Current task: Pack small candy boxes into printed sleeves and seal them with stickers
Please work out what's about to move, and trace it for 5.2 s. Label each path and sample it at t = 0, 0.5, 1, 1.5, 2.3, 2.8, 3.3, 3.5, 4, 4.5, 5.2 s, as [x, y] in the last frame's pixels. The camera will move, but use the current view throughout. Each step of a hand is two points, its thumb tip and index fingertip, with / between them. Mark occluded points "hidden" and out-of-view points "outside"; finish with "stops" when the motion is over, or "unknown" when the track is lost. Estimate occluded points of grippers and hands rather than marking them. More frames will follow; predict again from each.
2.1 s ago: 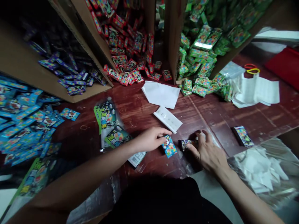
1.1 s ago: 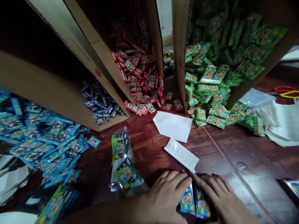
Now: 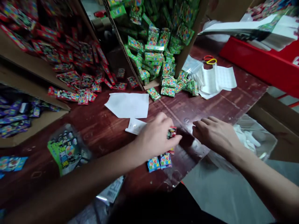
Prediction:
purple candy box: [165, 160] [165, 160] [161, 162] [158, 166] [158, 170] [157, 170] [158, 172] [157, 162] hidden hidden hidden
red candy box: [171, 134] [180, 149] hidden hidden hidden hidden hidden [168, 164] [165, 170] [159, 167] hidden
green candy box: hidden hidden hidden [175, 157] [175, 157] [175, 157] [175, 157] [175, 163] [173, 169] [165, 167] [155, 163]
printed candy sleeve: [107, 188] [111, 188] [122, 191] [123, 189] [130, 182] [130, 181] [135, 177] [135, 173] [138, 176] [137, 177] [133, 180]
left hand: [178, 135]/[171, 128] [110, 189]/[128, 160] [130, 203]/[129, 168] [137, 197]/[130, 165] [144, 191]/[140, 159] [148, 187]/[141, 156] [150, 186]/[145, 157] [149, 182]/[142, 154] [154, 184]/[148, 155] [154, 185]/[146, 158] [150, 187]/[140, 159]
right hand: [193, 127]/[195, 127] [189, 166]/[180, 134] [166, 184]/[154, 153] [155, 178]/[146, 160] [163, 180]/[150, 162] [162, 178]/[150, 156] [162, 182]/[147, 158] [176, 183]/[161, 147] [172, 178]/[159, 162] [172, 186]/[156, 155] [167, 175]/[154, 152]

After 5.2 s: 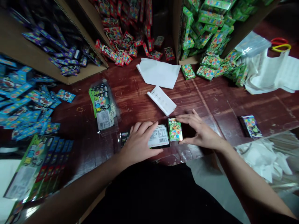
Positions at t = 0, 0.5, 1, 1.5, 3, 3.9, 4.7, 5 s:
green candy box: [175, 129] [155, 115] hidden hidden hidden hidden hidden hidden
printed candy sleeve: [149, 137] [149, 126] [145, 144] [144, 143] [143, 136] stops
white sticker sheet: [162, 100] [162, 100] [162, 100] [162, 100] [161, 100] [155, 95] [159, 102] [160, 101]
left hand: [161, 149]/[159, 123] [159, 136]/[139, 112] [129, 127]/[132, 122] [130, 121]/[133, 122] [156, 92]/[161, 84] [146, 81]/[146, 82] [155, 104]/[159, 100] [155, 103]/[157, 102]
right hand: [180, 145]/[175, 121] [158, 137]/[163, 108] [147, 127]/[150, 114] [148, 126]/[146, 114] [165, 94]/[169, 90] [164, 83]/[166, 86] [165, 93]/[165, 91] [167, 91]/[168, 86]

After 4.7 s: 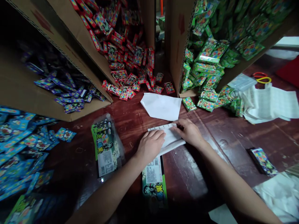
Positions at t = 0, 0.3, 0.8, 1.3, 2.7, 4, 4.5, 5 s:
printed candy sleeve: [154, 180] [154, 180] [154, 180] [154, 180] [159, 202] [158, 206] [155, 208] [156, 218]
white sticker sheet: [167, 138] [168, 137] [168, 137] [167, 140] [164, 146] stops
left hand: [164, 141]/[168, 136] [163, 140]/[166, 137] [163, 141]/[166, 137] [162, 144]/[164, 140] [149, 186]/[149, 177] [149, 203]/[146, 178] [139, 189]/[136, 173] [141, 196]/[144, 192]
right hand: [173, 128]/[173, 125] [175, 127]/[175, 121] [173, 126]/[173, 120] [175, 128]/[174, 127] [158, 182]/[146, 172] [161, 195]/[157, 176] [163, 194]/[173, 164] [155, 195]/[159, 156]

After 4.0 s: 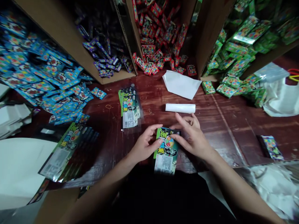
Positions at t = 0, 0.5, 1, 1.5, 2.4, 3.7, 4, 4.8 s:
printed candy sleeve: [166, 151] [165, 151] [165, 154] [163, 153] [109, 127] [50, 147] stops
printed candy sleeve: [130, 107] [130, 107] [130, 107] [130, 107] [130, 107] [144, 141] [145, 142] [131, 143]
left hand: [163, 141]/[162, 127] [156, 131]/[155, 121] [159, 132]/[160, 133] [159, 138]/[160, 133] [114, 146]/[88, 120] [147, 132]/[148, 133] [146, 129]/[147, 130] [131, 134]/[133, 137]
right hand: [174, 137]/[178, 115] [176, 136]/[189, 115] [170, 132]/[177, 111] [179, 139]/[180, 117] [105, 116]/[109, 114] [146, 124]/[142, 114] [142, 124]/[143, 116] [131, 130]/[136, 126]

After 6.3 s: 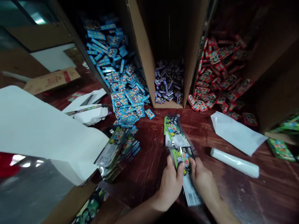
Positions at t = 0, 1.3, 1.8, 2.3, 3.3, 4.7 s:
printed candy sleeve: [186, 174] [192, 153] [192, 153] [192, 153] [192, 153] [199, 180]
blue candy box: [149, 114] [243, 200] [250, 205] [247, 203] hidden [242, 195]
purple candy box: hidden [281, 207] [274, 218] [270, 217] hidden [260, 209]
green candy box: [281, 149] [281, 149] [281, 149] [281, 149] outside outside
left hand: [182, 166]/[175, 155] [251, 183]/[253, 187] [256, 222]/[267, 199] [217, 109]/[217, 101] outside [200, 196]/[211, 173]
right hand: [192, 163]/[191, 166] [296, 201]/[276, 197] outside/[271, 195] [289, 158]/outside outside [253, 220]/[243, 183]

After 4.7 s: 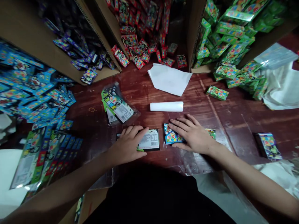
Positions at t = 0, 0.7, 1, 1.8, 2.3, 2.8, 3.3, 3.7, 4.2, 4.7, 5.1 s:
printed candy sleeve: [141, 140] [146, 138] [148, 140] [154, 138] [160, 137] [159, 138] [159, 135] [162, 128] [155, 147] [156, 149] [157, 149]
blue candy box: [170, 134] [171, 140] [169, 142] hidden hidden hidden hidden hidden hidden hidden hidden
purple candy box: [180, 136] [181, 143] [177, 143] [175, 140] hidden hidden hidden hidden hidden hidden hidden
red candy box: hidden [200, 134] [200, 134] [188, 139] [183, 140] hidden hidden hidden hidden hidden hidden
green candy box: [211, 134] [211, 134] [211, 134] [202, 141] [196, 144] [189, 141] [187, 132] [172, 115] [146, 120] hidden hidden
left hand: [144, 151]/[148, 129] [150, 149]/[153, 127] [150, 152]/[156, 130] [157, 151]/[162, 128] [162, 149]/[168, 127] [162, 149]/[169, 129] [160, 147]/[163, 124] [170, 141]/[152, 112] [151, 136]/[144, 122] [147, 129]/[150, 126] [153, 126]/[154, 126]
right hand: [175, 146]/[170, 125] [172, 152]/[171, 131] [172, 160]/[171, 127] [192, 162]/[187, 125] [189, 160]/[186, 126] [190, 150]/[182, 128] [190, 144]/[188, 121] [177, 133]/[183, 110] [164, 130]/[163, 120] [166, 132]/[166, 125] [166, 130]/[166, 128]

